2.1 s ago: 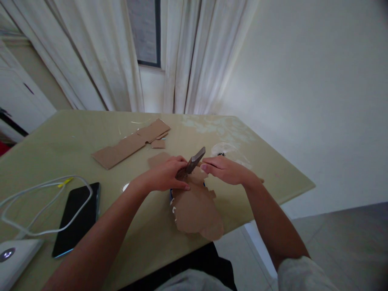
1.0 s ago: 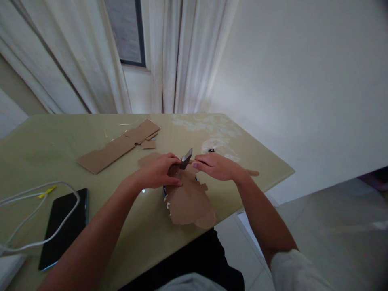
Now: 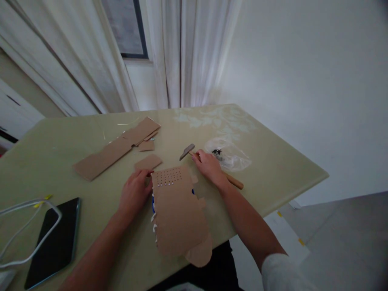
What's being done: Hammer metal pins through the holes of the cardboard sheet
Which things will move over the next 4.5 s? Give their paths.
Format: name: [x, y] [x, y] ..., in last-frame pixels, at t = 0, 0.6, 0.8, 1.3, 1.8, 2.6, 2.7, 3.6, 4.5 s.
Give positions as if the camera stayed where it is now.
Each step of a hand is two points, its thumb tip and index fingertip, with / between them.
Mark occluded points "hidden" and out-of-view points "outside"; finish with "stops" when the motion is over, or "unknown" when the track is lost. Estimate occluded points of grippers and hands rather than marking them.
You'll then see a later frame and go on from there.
thin cardboard sliver: hidden hidden hidden [146, 184] [147, 184] [142, 174] stops
left hand: [151, 179]/[153, 173] [148, 182]/[150, 182] [149, 181]/[150, 182] [144, 175]/[143, 178] [141, 180]/[146, 182] [139, 177]/[143, 178] [139, 176]/[143, 177] [157, 182]/[166, 182] [132, 162]/[132, 162]
right hand: [193, 156]/[196, 157] [193, 158]/[195, 158] [193, 158]/[195, 158] [193, 158]/[196, 158] [192, 160]/[195, 159] [192, 160]/[195, 159] [192, 161]/[195, 159] [193, 165]/[192, 158] [193, 165]/[191, 158]

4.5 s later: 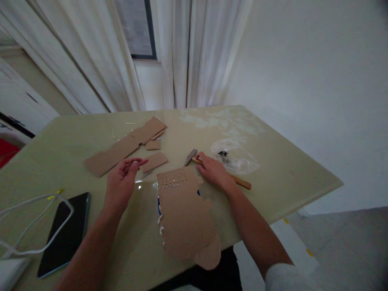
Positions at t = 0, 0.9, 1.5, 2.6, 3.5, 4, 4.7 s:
small metal pin: [139, 163] [180, 178] [181, 176] [183, 178] stops
left hand: [139, 160]/[139, 160] [178, 176]/[177, 177] [176, 176]/[180, 175] [179, 178]/[185, 177] [181, 179]/[185, 180] stops
right hand: [198, 166]/[196, 159] [197, 167]/[195, 158] [197, 167]/[196, 159] [197, 167]/[196, 160] [198, 163]/[198, 160] [200, 166]/[212, 174] [197, 170]/[211, 177]

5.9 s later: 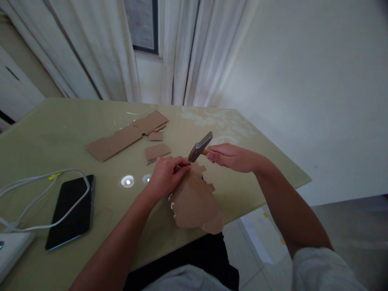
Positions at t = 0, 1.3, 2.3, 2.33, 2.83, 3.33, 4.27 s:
right hand: [204, 156]/[216, 164] [202, 157]/[215, 163] [202, 155]/[213, 163] [202, 155]/[213, 163] [203, 154]/[214, 163] [203, 157]/[212, 164] [203, 158]/[208, 167]

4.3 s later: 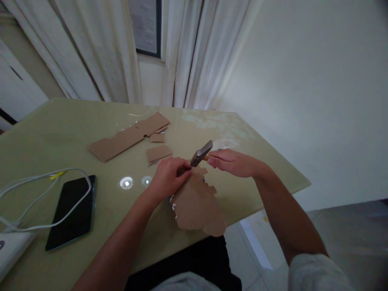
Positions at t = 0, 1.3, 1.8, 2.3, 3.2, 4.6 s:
hammer with wooden handle: [211, 160] [208, 162] [205, 164] [207, 164] [203, 149] [200, 156]
left hand: [190, 172]/[190, 171] [195, 178]/[191, 168] [196, 178]/[190, 168] [196, 178]/[191, 167] [167, 152]/[167, 151] [152, 168]/[152, 170]
right hand: [205, 161]/[209, 169] [202, 162]/[207, 171] [200, 165]/[206, 173] [199, 165]/[206, 174] [198, 146]/[202, 153] [195, 156]/[200, 159]

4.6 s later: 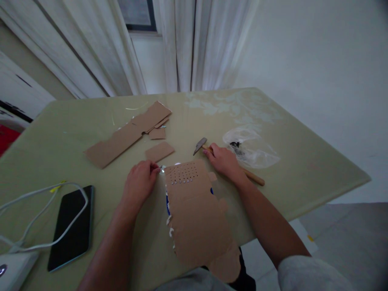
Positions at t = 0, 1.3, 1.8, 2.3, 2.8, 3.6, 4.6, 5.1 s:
small metal pin: [161, 168] [183, 167] [191, 172] stops
left hand: [155, 168]/[156, 170] [179, 167]/[176, 164] [189, 172]/[189, 170] [190, 173]/[191, 170] stops

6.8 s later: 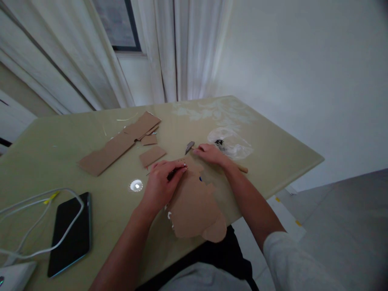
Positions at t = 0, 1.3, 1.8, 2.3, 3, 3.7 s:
hammer with wooden handle: [199, 151] [205, 152] [203, 155] [205, 151] [203, 157] [208, 152]
left hand: [184, 169]/[186, 167] [186, 168]/[189, 167] [186, 168]/[189, 168] [186, 168]/[189, 168] [186, 169]/[189, 168] [192, 176]/[188, 158]
right hand: [194, 151]/[198, 156] [197, 154]/[211, 161] stops

